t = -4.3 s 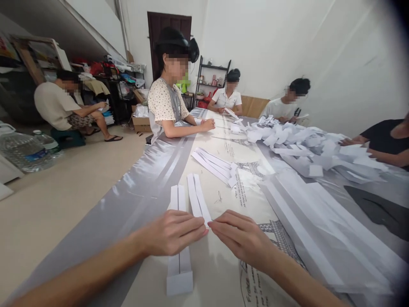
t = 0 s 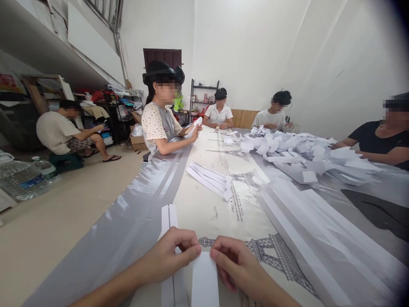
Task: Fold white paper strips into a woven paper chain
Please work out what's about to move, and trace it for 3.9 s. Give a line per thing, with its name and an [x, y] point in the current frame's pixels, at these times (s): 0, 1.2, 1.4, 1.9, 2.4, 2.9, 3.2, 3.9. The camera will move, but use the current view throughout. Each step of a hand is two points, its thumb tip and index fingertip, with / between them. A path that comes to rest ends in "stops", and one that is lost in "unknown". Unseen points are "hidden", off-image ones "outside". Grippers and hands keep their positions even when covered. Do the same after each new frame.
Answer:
folded white paper strip: [205, 281] [204, 280] [204, 281] [210, 280] [207, 260] [209, 228] [199, 225] [201, 212]
left hand: [202, 248]/[190, 261] [206, 249]/[193, 263] [206, 249]/[192, 264] [209, 246]/[198, 260] [214, 255]/[210, 270] [197, 234]/[195, 245] [187, 231]/[187, 242] [174, 207]/[177, 204]
right hand: [210, 248]/[217, 264] [210, 248]/[217, 266] [209, 249]/[218, 266] [211, 249]/[217, 266] [226, 226]/[229, 245] [236, 215]/[240, 232] [237, 211]/[233, 208] [234, 214]/[237, 226]

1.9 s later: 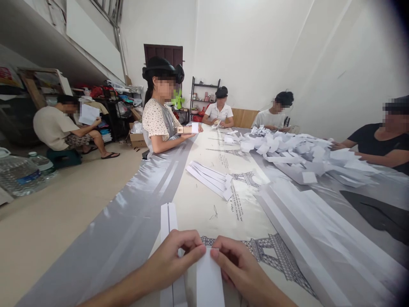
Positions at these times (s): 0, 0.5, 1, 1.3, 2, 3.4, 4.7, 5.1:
folded white paper strip: [210, 280] [207, 260] [209, 227] [199, 224] [202, 211] [191, 212] [199, 212] [200, 211]
left hand: [209, 246]/[198, 259] [215, 255]/[210, 269] [197, 233]/[195, 244] [187, 229]/[186, 241] [174, 206]/[177, 203] [181, 205]/[184, 207] [173, 197]/[177, 199] [171, 199]/[172, 206]
right hand: [211, 249]/[217, 265] [226, 226]/[229, 245] [237, 215]/[240, 231] [238, 211]/[234, 207] [235, 214]/[238, 226] [223, 228]/[223, 235] [230, 220]/[226, 210] [232, 219]/[230, 209]

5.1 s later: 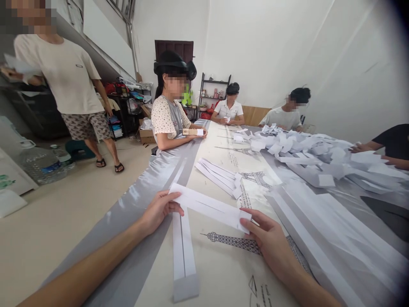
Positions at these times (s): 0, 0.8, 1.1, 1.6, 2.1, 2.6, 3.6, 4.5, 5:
folded white paper strip: [210, 207] [211, 211] [209, 210] [200, 217] [194, 211] [201, 218] [207, 218] [209, 207] [206, 217]
left hand: [183, 193]/[183, 201] [186, 197]/[184, 210] [184, 194]/[179, 210] [189, 198]/[182, 222] [194, 204]/[182, 229] [199, 216]/[190, 235] [169, 179]/[172, 190] [175, 185]/[172, 199] [175, 189]/[169, 201]
right hand: [243, 217]/[240, 207] [241, 220]/[246, 241] [241, 221]/[248, 243] [231, 233]/[243, 265] [227, 240]/[232, 255] [229, 240]/[238, 258] [233, 232]/[244, 253] [239, 220]/[255, 242] [236, 226]/[252, 247]

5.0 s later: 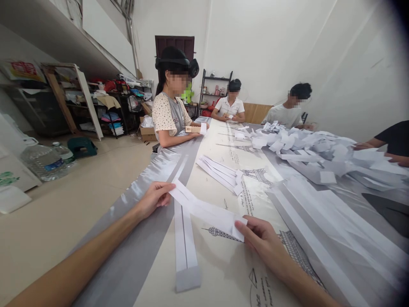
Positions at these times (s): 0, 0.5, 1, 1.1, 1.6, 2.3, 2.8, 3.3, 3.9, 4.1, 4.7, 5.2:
folded white paper strip: [207, 212] [207, 203] [204, 211] [206, 210] [207, 208] [207, 202] [208, 201] [207, 207] [210, 206] [209, 206] [208, 207] [209, 202]
left hand: [176, 185]/[171, 197] [172, 181]/[167, 190] [179, 193]/[181, 196] [180, 198]/[182, 198] [180, 197]/[182, 202] [179, 189]/[176, 197] [178, 186]/[178, 194] [178, 199]/[184, 196] [183, 193]/[188, 194] [183, 193]/[184, 198] [182, 191]/[184, 196] [177, 187]/[179, 190]
right hand: [237, 220]/[253, 241] [239, 219]/[255, 240] [238, 219]/[239, 233] [240, 216]/[240, 230] [243, 214]/[237, 216] [242, 211]/[242, 217] [244, 210]/[240, 207] [248, 214]/[240, 216] [240, 216]/[240, 201] [244, 215]/[245, 200] [243, 222]/[242, 202] [251, 214]/[241, 212]

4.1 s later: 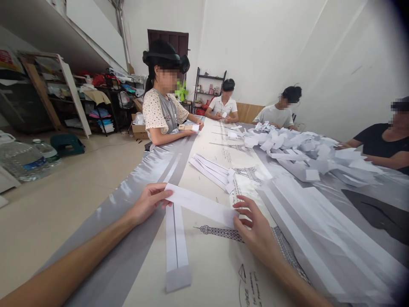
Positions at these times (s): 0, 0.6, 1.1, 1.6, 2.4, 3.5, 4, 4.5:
folded white paper strip: [201, 206] [200, 206] [201, 201] [197, 201] [196, 205] [205, 229] [207, 237] [203, 220]
left hand: [174, 192]/[176, 198] [173, 191]/[175, 196] [168, 186]/[170, 190] [166, 190]/[171, 188] [158, 189]/[167, 193] [196, 230]/[195, 228] [199, 239]/[212, 240] [185, 216]/[184, 221]
right hand: [235, 213]/[236, 199] [234, 220]/[233, 201] [241, 212]/[232, 210] [236, 210]/[230, 206] [236, 214]/[229, 213] [222, 234]/[216, 238] [219, 240]/[212, 246] [228, 224]/[225, 228]

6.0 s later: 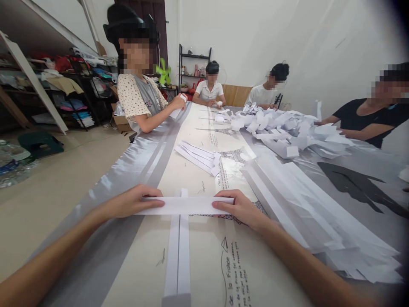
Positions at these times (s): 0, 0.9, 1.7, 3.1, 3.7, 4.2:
folded white paper strip: [187, 206] [189, 202] [181, 203] [181, 212] [187, 192] [186, 182]
left hand: [164, 203]/[157, 211] [158, 200]/[169, 199] [160, 205]/[161, 209] [166, 223]/[177, 210] [164, 193]/[158, 201] [156, 178]/[152, 187]
right hand: [214, 204]/[214, 210] [214, 207]/[206, 200] [217, 192]/[216, 187] [218, 189]/[220, 202] [223, 185]/[232, 202] [222, 185]/[227, 198]

